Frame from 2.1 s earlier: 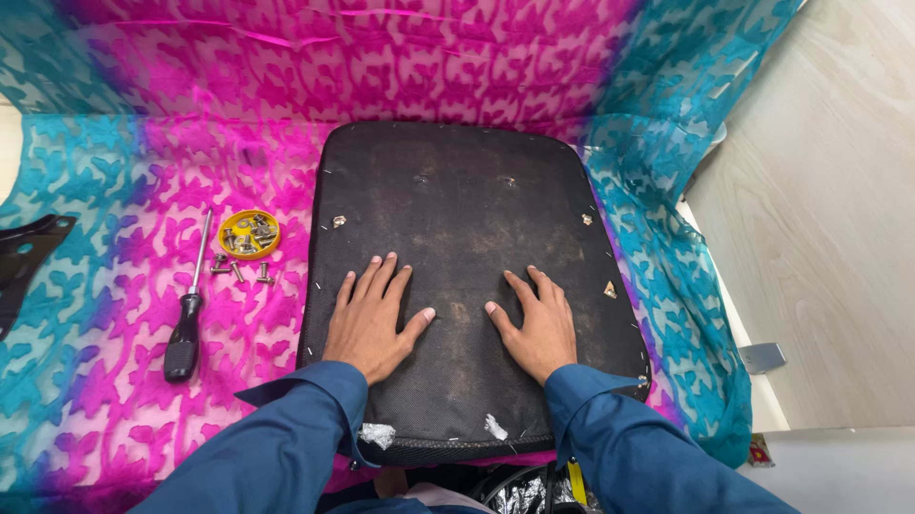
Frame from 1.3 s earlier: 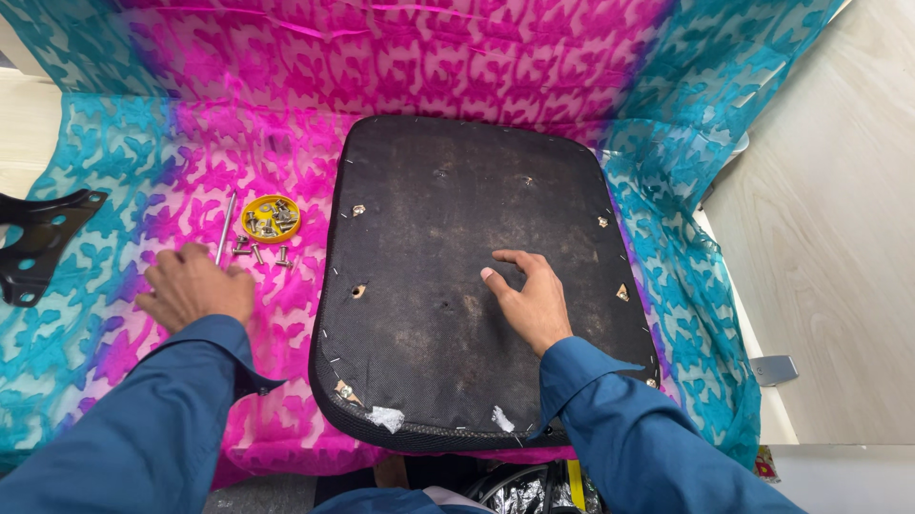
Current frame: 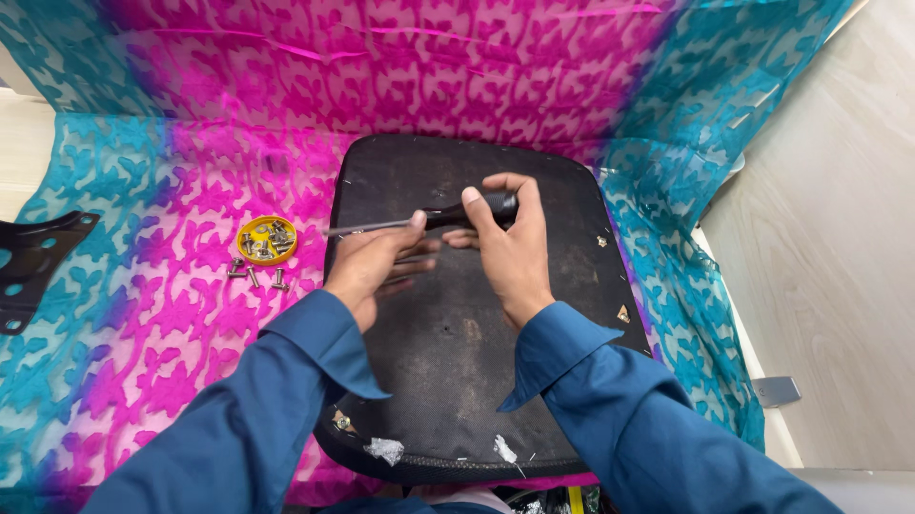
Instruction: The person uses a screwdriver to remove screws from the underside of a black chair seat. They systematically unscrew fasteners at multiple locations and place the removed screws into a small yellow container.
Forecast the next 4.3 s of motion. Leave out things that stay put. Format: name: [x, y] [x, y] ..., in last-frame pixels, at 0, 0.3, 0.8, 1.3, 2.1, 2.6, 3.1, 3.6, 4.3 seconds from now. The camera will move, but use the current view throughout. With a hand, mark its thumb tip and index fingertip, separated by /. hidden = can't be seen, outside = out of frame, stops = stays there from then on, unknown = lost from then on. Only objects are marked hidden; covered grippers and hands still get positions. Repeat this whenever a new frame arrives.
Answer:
black-handled screwdriver: [436, 218] [457, 208] [442, 207] [438, 207] [436, 198] [420, 199] [407, 198] [390, 177] [399, 174]
left hand: [419, 225]/[422, 239] [369, 267]/[349, 240] [376, 262]/[366, 252] [374, 261]/[366, 248] [371, 261]/[361, 238] stops
right hand: [470, 188]/[485, 184] [484, 164]/[509, 149] [461, 175]/[505, 142] [453, 175]/[497, 146] [460, 172]/[499, 144] [441, 173]/[477, 147] [410, 173]/[450, 139] [398, 139]/[428, 119] [410, 135]/[429, 111]

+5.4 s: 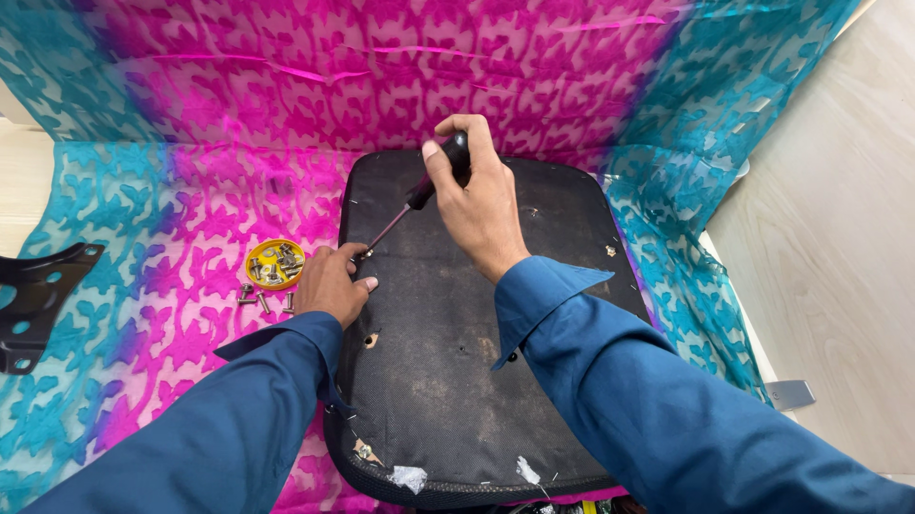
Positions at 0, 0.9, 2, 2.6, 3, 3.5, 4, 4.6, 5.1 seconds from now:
black-handled screwdriver: [417, 197] [407, 193] [400, 196] [392, 183] stops
right hand: [430, 147]/[443, 135] [409, 139]/[426, 110] [396, 142]/[407, 98] [407, 119]/[397, 87] [403, 128]/[402, 83] [390, 129]/[398, 89] [399, 124]/[403, 94] stops

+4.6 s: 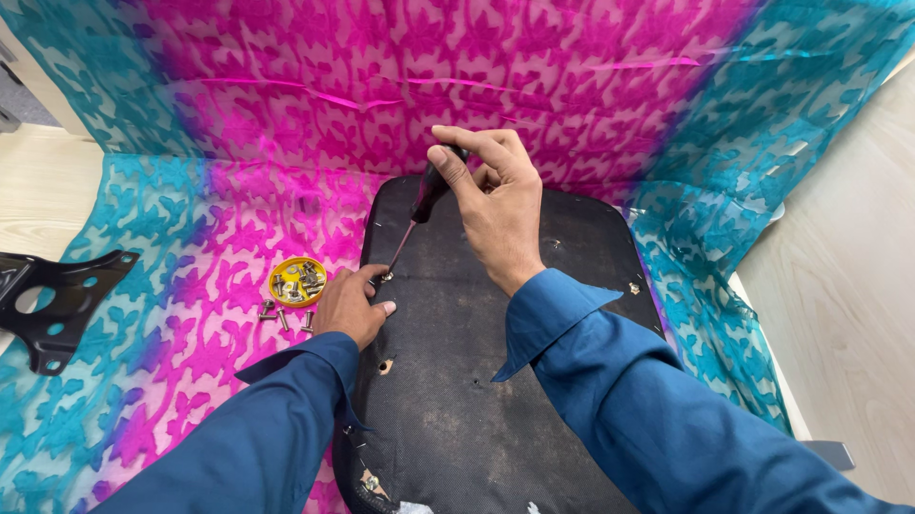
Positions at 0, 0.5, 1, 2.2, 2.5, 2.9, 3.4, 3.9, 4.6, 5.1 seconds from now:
right hand: [431, 152]/[435, 127] [430, 154]/[439, 126] [420, 145]/[423, 118] [445, 147]/[436, 117] [427, 142]/[428, 107] [424, 141]/[426, 116] [424, 144]/[425, 110] [425, 140]/[420, 111] [425, 143]/[427, 117] [419, 135]/[424, 109]

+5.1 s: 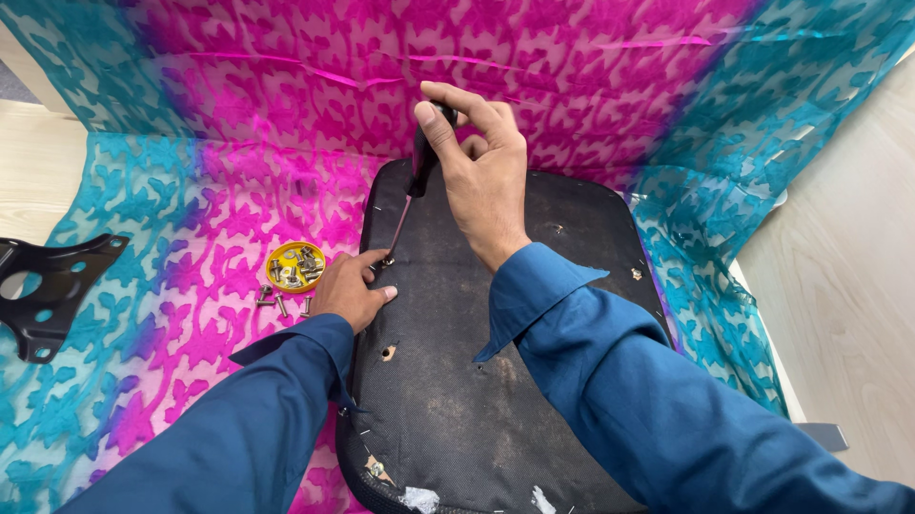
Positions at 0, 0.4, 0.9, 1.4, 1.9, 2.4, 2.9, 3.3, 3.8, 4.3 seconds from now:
right hand: [421, 108]/[426, 81] [416, 115]/[421, 92] [429, 108]/[431, 73] [433, 113]/[426, 76] [436, 100]/[428, 66] [438, 100]/[421, 72] [440, 109]/[428, 90] [440, 108]/[422, 81] [429, 106]/[409, 96] [435, 116]/[428, 98]

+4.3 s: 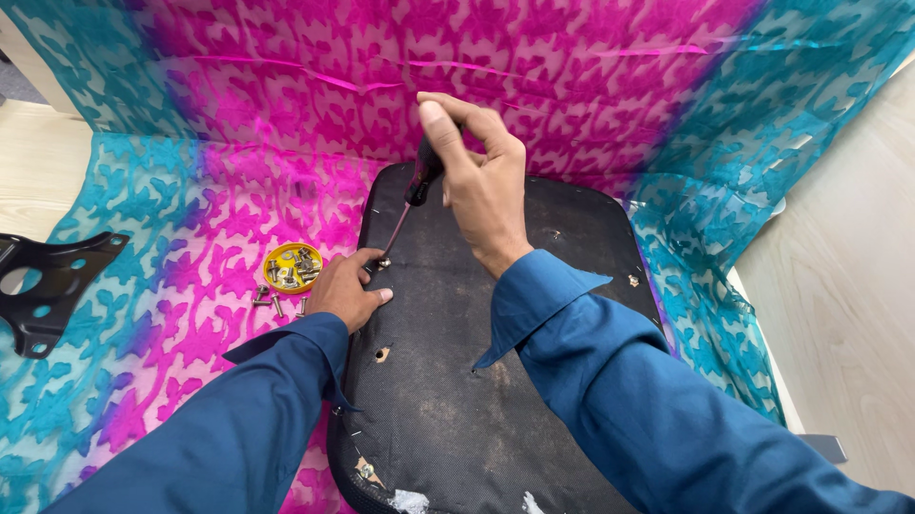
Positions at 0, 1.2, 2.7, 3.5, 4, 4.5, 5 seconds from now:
right hand: [434, 120]/[428, 103] [435, 115]/[428, 83] [444, 116]/[430, 84] [433, 121]/[437, 87] [456, 128]/[468, 84] [455, 128]/[464, 86] [452, 125]/[451, 87]

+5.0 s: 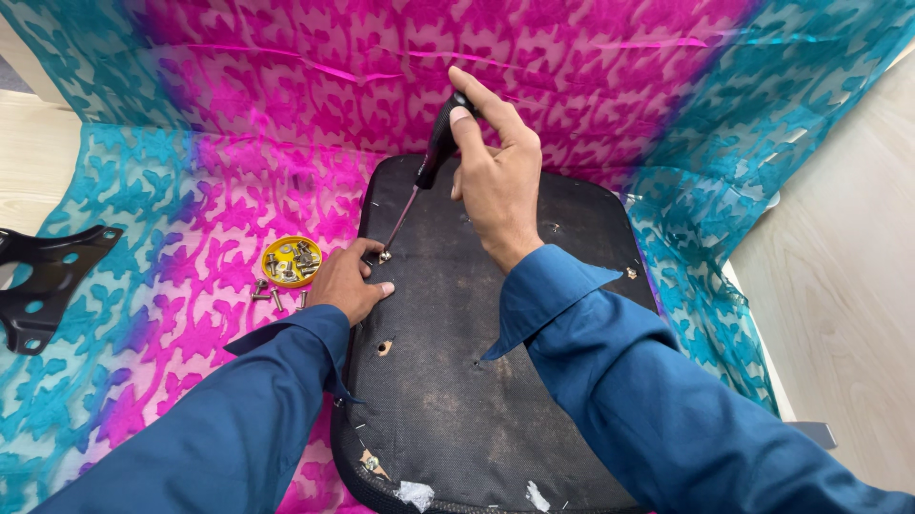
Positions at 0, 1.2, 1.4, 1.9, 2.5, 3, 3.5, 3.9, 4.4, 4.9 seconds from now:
right hand: [456, 115]/[455, 76] [427, 103]/[435, 73] [440, 109]/[442, 66] [444, 111]/[448, 69] [439, 114]/[441, 86] [451, 105]/[449, 82] [445, 99]/[441, 79] [441, 103]/[439, 88] [438, 98]/[439, 90] [438, 99]/[441, 80]

